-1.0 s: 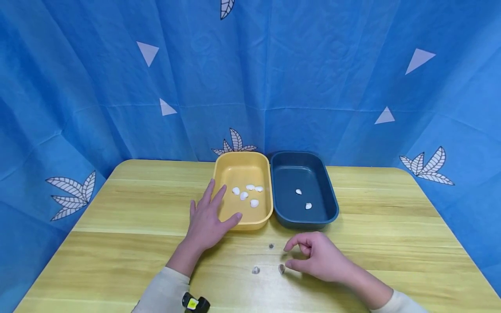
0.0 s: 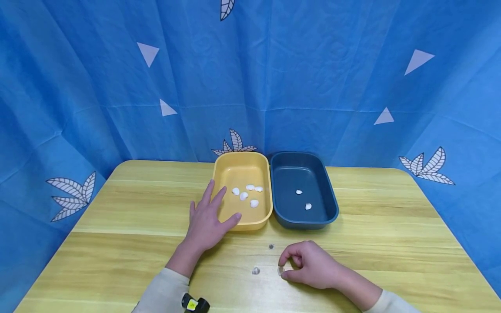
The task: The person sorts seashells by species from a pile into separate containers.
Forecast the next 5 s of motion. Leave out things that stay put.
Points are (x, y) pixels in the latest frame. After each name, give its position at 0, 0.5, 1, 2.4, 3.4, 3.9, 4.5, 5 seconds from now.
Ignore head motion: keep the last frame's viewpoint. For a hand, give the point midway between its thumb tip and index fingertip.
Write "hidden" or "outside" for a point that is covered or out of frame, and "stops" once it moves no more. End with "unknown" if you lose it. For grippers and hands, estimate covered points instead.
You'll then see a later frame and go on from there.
brown and white seashell: (281, 270) (281, 271) (284, 265) (303, 186) (299, 183) (293, 199) stops
right hand: (282, 270) (282, 270) (286, 265) (305, 188) (301, 184) (300, 184) (292, 203) (282, 232)

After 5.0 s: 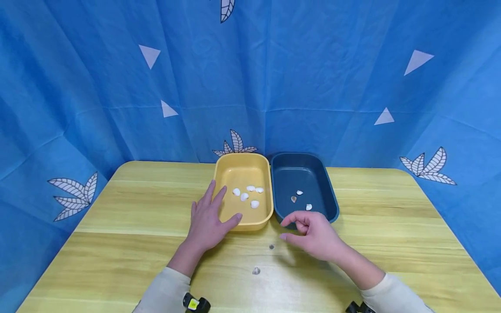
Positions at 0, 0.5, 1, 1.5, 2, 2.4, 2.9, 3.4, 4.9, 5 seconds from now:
small dark and white seashell: (272, 247) (272, 247) (271, 247) (272, 248) (272, 250) (273, 250) (274, 252) (273, 253) (282, 221) (283, 216)
right hand: (282, 231) (274, 245) (272, 247) (273, 248) (273, 250) (273, 251) (275, 253) (274, 254) (284, 222) (285, 215)

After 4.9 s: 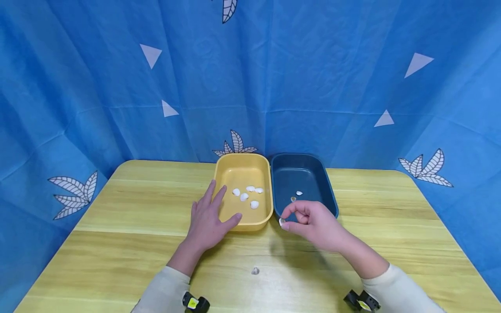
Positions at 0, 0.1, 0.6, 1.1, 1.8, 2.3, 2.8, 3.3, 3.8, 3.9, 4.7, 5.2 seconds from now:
small dark and white seashell: (282, 222) (283, 216) (291, 185) (294, 175) (292, 175) (286, 187) stops
right hand: (283, 222) (285, 216) (292, 186) (294, 175) (292, 175) (292, 176) (288, 182) (271, 226) (265, 259) (264, 263) (258, 272) (257, 272)

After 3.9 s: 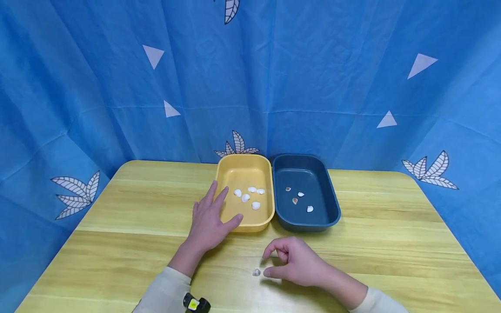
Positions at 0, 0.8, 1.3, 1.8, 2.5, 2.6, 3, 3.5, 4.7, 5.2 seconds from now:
right hand: (265, 265) (259, 273) (258, 274) (260, 275) (260, 272) (259, 271) (261, 270) (262, 276) (257, 275) (258, 278)

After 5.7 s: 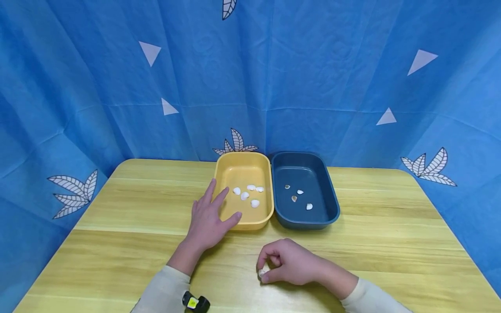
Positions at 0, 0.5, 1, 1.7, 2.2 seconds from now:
pale grey seashell: (261, 273) (280, 237) (291, 198) (286, 191) (285, 201)
right hand: (262, 272) (280, 238) (292, 200) (287, 191) (285, 193)

